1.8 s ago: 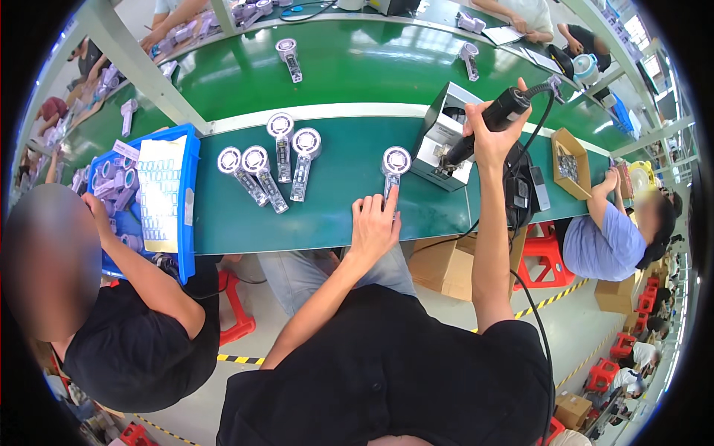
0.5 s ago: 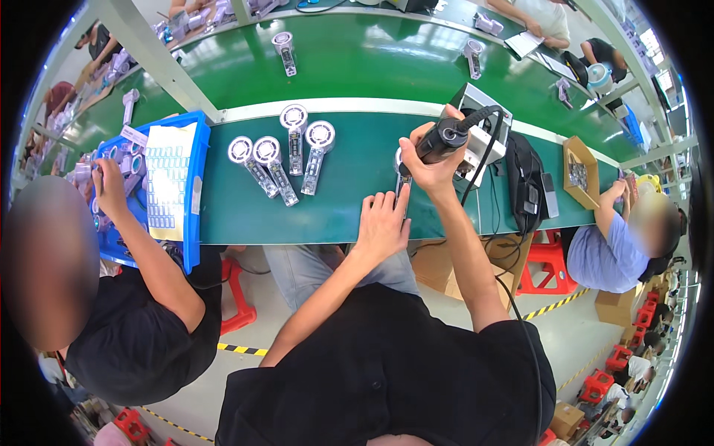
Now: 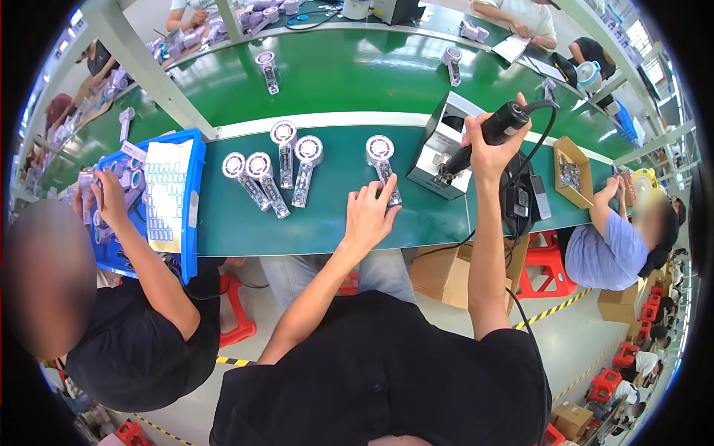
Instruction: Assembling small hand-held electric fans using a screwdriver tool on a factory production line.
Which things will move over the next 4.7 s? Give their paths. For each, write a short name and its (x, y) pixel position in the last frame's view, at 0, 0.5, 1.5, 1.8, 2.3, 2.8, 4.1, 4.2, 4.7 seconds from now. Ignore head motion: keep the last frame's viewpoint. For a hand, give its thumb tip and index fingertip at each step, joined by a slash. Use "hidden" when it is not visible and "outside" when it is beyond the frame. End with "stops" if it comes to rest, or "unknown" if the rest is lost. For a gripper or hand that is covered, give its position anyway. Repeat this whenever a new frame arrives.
black electric screwdriver: (486, 136) (493, 144) (452, 167) (448, 169) (431, 172) (442, 176) (442, 163) (437, 164) (431, 171)
left hand: (394, 207)/(392, 178) (390, 207)/(395, 196) (391, 207)/(394, 196) (393, 203)/(394, 195) (389, 205)/(390, 197) (393, 210)/(398, 199) (391, 207)/(396, 183) (390, 207)/(394, 184) (391, 207)/(393, 192)
right hand: (467, 114)/(515, 95) (476, 119)/(527, 102) (430, 154)/(479, 125) (421, 161)/(466, 131) (406, 167)/(442, 137) (425, 163)/(467, 134) (419, 153)/(462, 117) (407, 158)/(448, 120) (397, 169)/(435, 131)

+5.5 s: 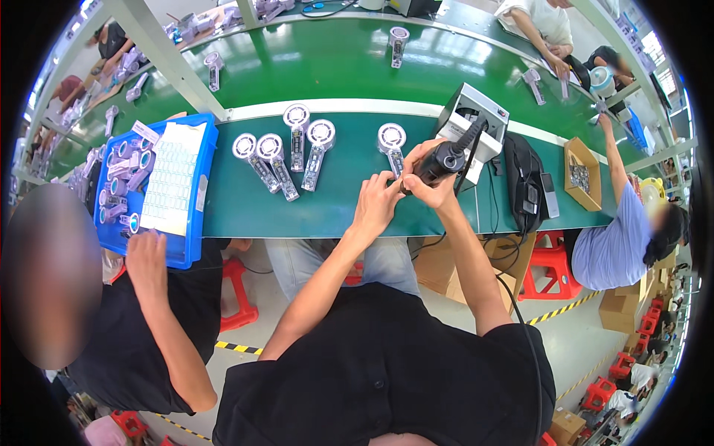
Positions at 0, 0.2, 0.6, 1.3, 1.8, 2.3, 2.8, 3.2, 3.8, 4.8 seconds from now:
black electric screwdriver: (436, 165) (438, 164) (438, 162) (437, 162) (436, 165) (465, 178) (486, 203) (524, 158) (490, 125) (432, 133)
lilac hand-held fan: (394, 148) (394, 147) (395, 147) (395, 147) (395, 147) (396, 138) (389, 67) stops
lilac hand-held fan: (398, 46) (398, 46) (398, 46) (398, 46) (398, 46) (398, 46) (367, 33) (366, 68) (397, 162) (369, 144)
left hand: (401, 195)/(403, 181) (401, 194)/(404, 179) (402, 195)/(405, 178) (402, 195)/(406, 178) (401, 195)/(402, 181) (398, 177)/(405, 157) (373, 59)/(367, 41) (358, 94)/(355, 86) (391, 204)/(390, 177) (394, 207)/(392, 178)
right hand: (401, 177)/(418, 149) (404, 176)/(417, 155) (405, 174)/(416, 154) (404, 177)/(414, 151) (403, 179)/(413, 150) (444, 165)/(476, 149) (465, 190)/(498, 181) (512, 140)/(535, 133) (480, 101)/(493, 89) (402, 130)/(421, 113)

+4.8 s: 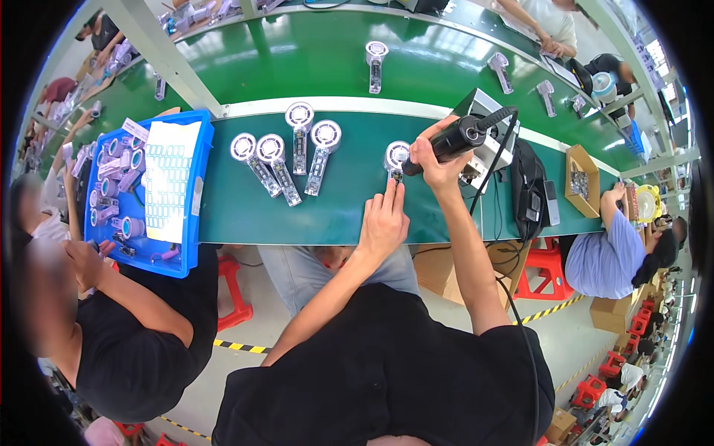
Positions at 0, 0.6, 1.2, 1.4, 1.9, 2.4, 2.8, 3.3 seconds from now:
black electric screwdriver: (446, 144) (435, 144) (447, 143) (447, 139) (514, 139) (469, 144) (430, 133) (504, 146)
lilac hand-held fan: (396, 166) (403, 168) (404, 164) (411, 163) (416, 172) (407, 176) (392, 176) (395, 168)
right hand: (415, 138)/(435, 122) (402, 156)/(414, 143) (418, 145)/(432, 127) (417, 137)/(430, 125) (499, 118)/(530, 103) (446, 131)/(478, 104) (395, 130)/(427, 95) (483, 123)/(533, 117)

